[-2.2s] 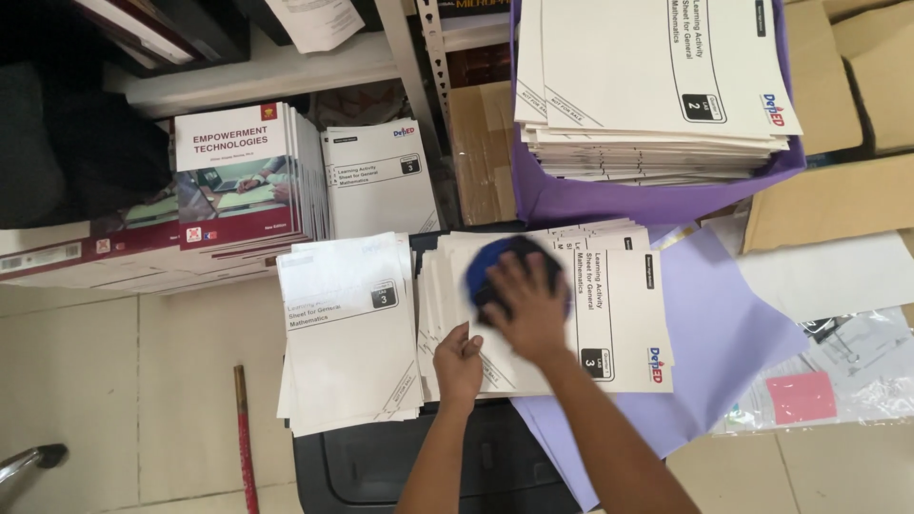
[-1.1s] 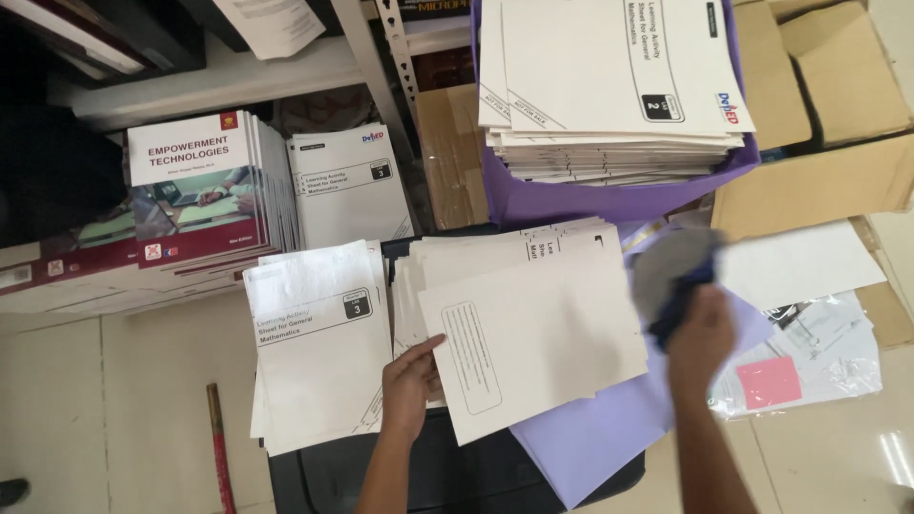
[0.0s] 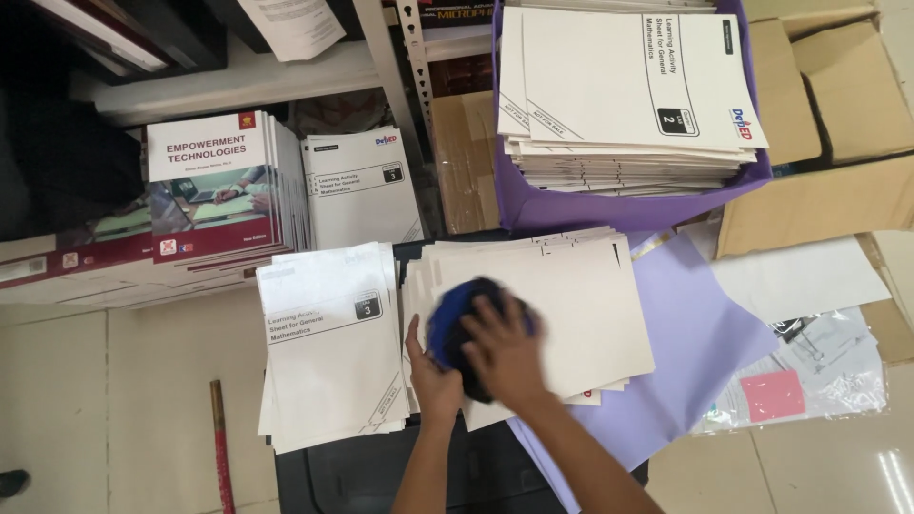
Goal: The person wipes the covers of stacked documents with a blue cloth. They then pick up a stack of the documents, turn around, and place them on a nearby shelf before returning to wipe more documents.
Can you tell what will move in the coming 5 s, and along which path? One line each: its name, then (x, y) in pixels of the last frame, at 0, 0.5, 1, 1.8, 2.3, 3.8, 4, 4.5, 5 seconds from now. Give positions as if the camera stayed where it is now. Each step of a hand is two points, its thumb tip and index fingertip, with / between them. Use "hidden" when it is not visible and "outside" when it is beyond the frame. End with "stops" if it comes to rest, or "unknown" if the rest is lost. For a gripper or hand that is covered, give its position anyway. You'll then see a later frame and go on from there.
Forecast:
blue and black cloth: (478, 331) (636, 269) (560, 278) (538, 300) (540, 305) (661, 311) (730, 325) (475, 341) (616, 300)
white mathematics booklet: (540, 328) (542, 324) (220, 298) (321, 338) stops
white mathematics booklet: hidden hidden (527, 306) (527, 306) (509, 297) (528, 310) (542, 287) (511, 332) (507, 322)
left hand: (454, 362)/(415, 315) (451, 346)/(412, 311) (214, 413)/(167, 398) (456, 348)/(425, 336) (439, 338)/(429, 332) (449, 347)/(437, 338) (435, 343)/(432, 336) (407, 342)/(416, 326) (432, 347)/(427, 332)
right hand: (468, 346)/(468, 314) (642, 272)/(647, 259) (558, 289)/(559, 262) (516, 313)/(521, 285) (541, 303)/(551, 275) (676, 326)/(677, 308) (739, 338)/(750, 324) (476, 367)/(477, 334) (630, 313)/(633, 299)

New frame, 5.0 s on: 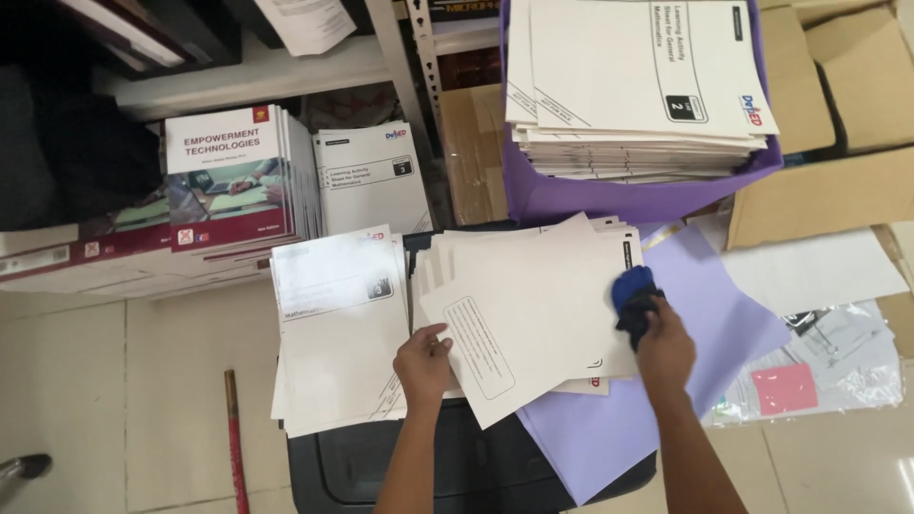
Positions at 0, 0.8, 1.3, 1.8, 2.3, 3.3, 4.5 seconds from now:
blue and black cloth: (636, 301) (645, 249) (547, 297) (562, 292) (487, 347) (544, 270) (503, 338)
white mathematics booklet: (526, 320) (495, 323) (312, 303) (344, 330) stops
white mathematics booklet: hidden (542, 310) (542, 310) (542, 310) (542, 319) (551, 323) (530, 339)
left hand: (450, 342)/(445, 327) (408, 346)/(406, 333) (308, 387)/(321, 363) (467, 344)/(440, 338) (446, 359)/(446, 351) (469, 357)/(454, 356) (437, 352)/(449, 328)
right hand: (651, 315)/(653, 300) (634, 271)/(640, 242) (522, 310)/(537, 272) (556, 296)/(554, 273) (486, 367)/(480, 344) (530, 284)/(535, 253) (515, 357)/(525, 342)

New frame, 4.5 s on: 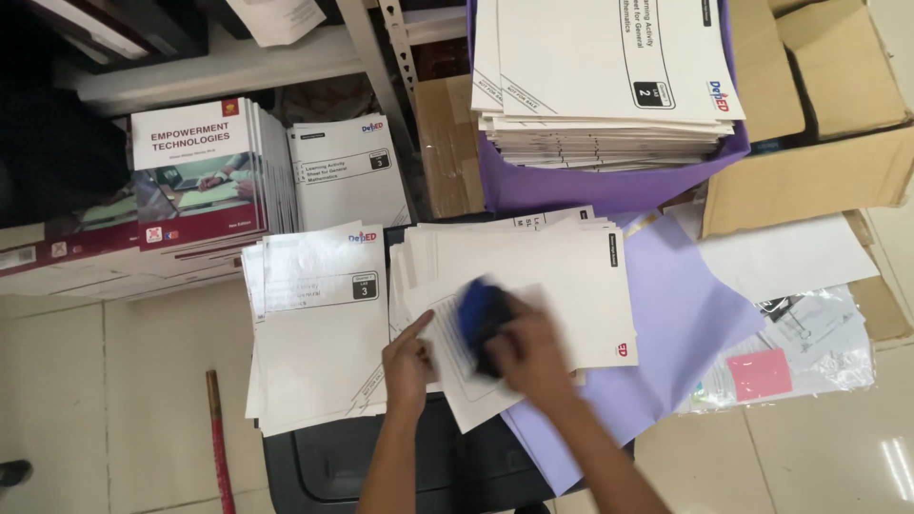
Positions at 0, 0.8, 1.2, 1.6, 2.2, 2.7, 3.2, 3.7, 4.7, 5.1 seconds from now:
blue and black cloth: (486, 326) (448, 314) (603, 235) (535, 231) (535, 269) (553, 299) stops
white mathematics booklet: (511, 326) (521, 320) (449, 320) (330, 306) (328, 326) (337, 319) (323, 322) hidden hidden hidden
stack of white mathematics booklets: (320, 330) (320, 330) (320, 330) (320, 330) (320, 330) (255, 303) (212, 309) (263, 394) outside outside
left hand: (419, 341)/(431, 317) (438, 351)/(412, 322) (357, 361)/(325, 346) (279, 397)/(247, 401) (343, 408)/(358, 390) (305, 312)/(277, 309) (288, 336)/(282, 329) (357, 370)/(343, 352) (425, 301)/(368, 275) (413, 314)/(424, 301)
right hand: (496, 344)/(505, 328) (445, 344)/(426, 319) (601, 252)/(593, 226) (554, 247)/(546, 221) (529, 275)/(528, 248) (358, 317)/(400, 282) (345, 328)/(385, 282) (498, 323)/(502, 302) (633, 272)/(615, 261) (626, 291)/(597, 296)

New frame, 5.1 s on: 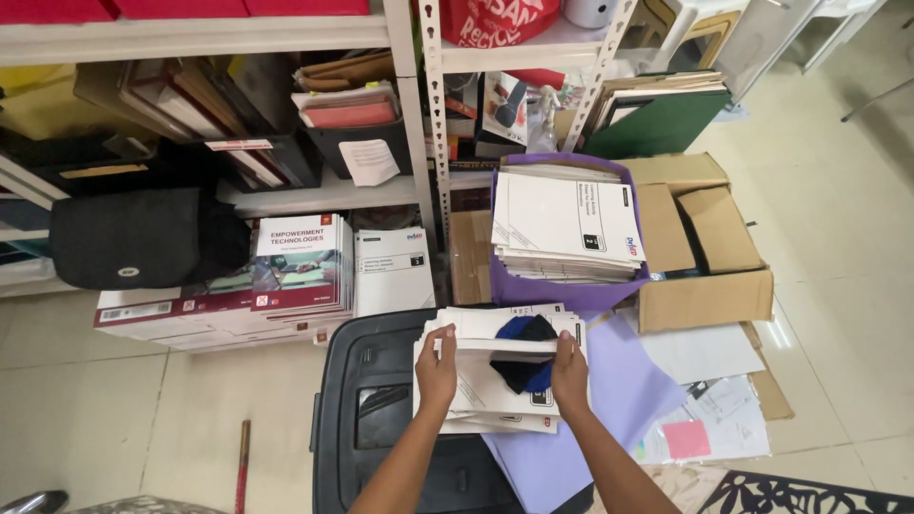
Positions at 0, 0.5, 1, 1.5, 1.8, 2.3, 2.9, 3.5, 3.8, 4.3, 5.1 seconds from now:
stack of white mathematics booklets: (500, 351) (509, 331) (506, 338) (484, 366) (477, 355) (474, 354) (229, 513) outside outside outside (175, 230)
left hand: (451, 332)/(455, 331) (456, 311)/(459, 313) (451, 334)/(451, 327) (412, 370)/(412, 355) (412, 373)/(413, 349) (409, 375)/(399, 345) (210, 487)/(204, 451) outside outside outside (197, 267)/(193, 253)
right hand: (566, 332)/(554, 342) (563, 311)/(550, 316) (565, 314)/(556, 316) (535, 366)/(535, 350) (529, 370)/(523, 361) (529, 367)/(529, 361) (369, 402)/(367, 378) (241, 437)/(225, 408) (174, 451)/(150, 422) (98, 382)/(92, 353) (279, 254)/(306, 258)

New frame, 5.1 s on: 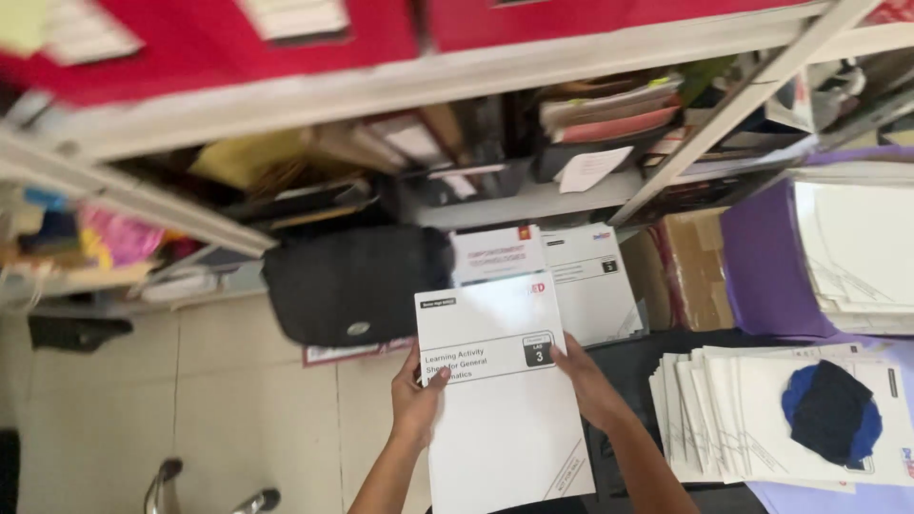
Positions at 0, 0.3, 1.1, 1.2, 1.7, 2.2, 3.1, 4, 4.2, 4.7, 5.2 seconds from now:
stack of white mathematics booklets: (503, 393) (561, 342) (573, 291) (577, 291) (583, 289) (575, 295) (595, 281) stops
left hand: (450, 369)/(426, 340) (521, 315)/(507, 291) (551, 289)/(531, 282) (559, 282)/(534, 277) (588, 248)/(573, 225) (570, 257)/(557, 236) (515, 303)/(521, 292) (466, 328)/(475, 317) (482, 339)/(492, 328) (574, 431)/(584, 422) (598, 445)/(607, 436)
right hand: (548, 347)/(551, 330) (595, 328)/(603, 302) (600, 290)/(605, 271) (600, 293)/(608, 275) (617, 276)/(636, 277) (594, 301)/(622, 301) (562, 321)/(557, 312) (505, 342)/(502, 327) (505, 358)/(505, 334) (588, 456)/(586, 428) (616, 466)/(615, 439)

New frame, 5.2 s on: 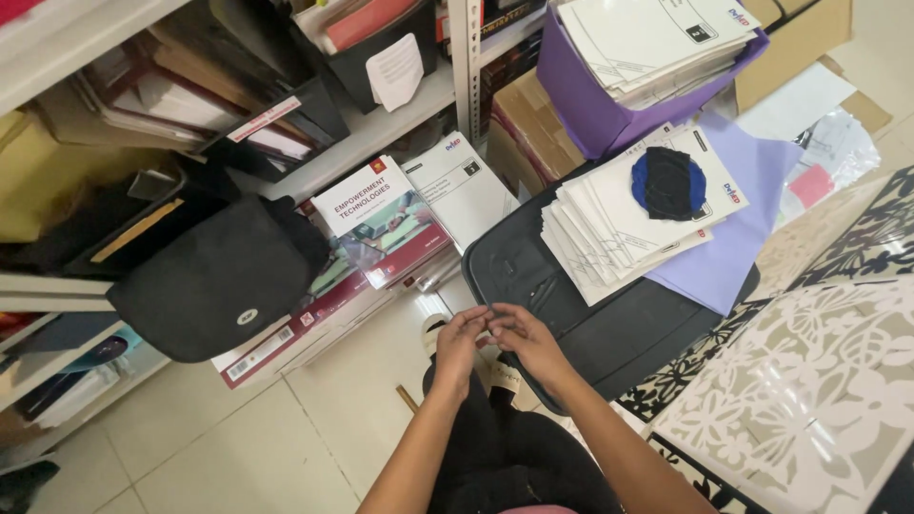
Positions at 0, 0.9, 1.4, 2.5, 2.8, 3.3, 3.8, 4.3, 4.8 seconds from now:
blue and black cloth: (668, 184) (668, 184) (668, 184) (668, 184) (668, 184) (679, 180) (675, 193) (653, 174) (641, 222)
left hand: (478, 319)/(486, 308) (481, 177)/(493, 179) (497, 188)/(509, 190) (637, 295)/(647, 295) (595, 272)/(600, 271) (637, 219)/(594, 206) (633, 229)/(594, 218) (623, 243)/(596, 244) (615, 248)/(594, 249)
right hand: (495, 328)/(492, 307) (491, 196)/(494, 176) (506, 208)/(508, 186) (660, 325)/(656, 293) (819, 378)/(822, 356) (640, 190)/(661, 158) (648, 195)/(650, 172) (623, 193)/(624, 162) (624, 243)/(622, 230)

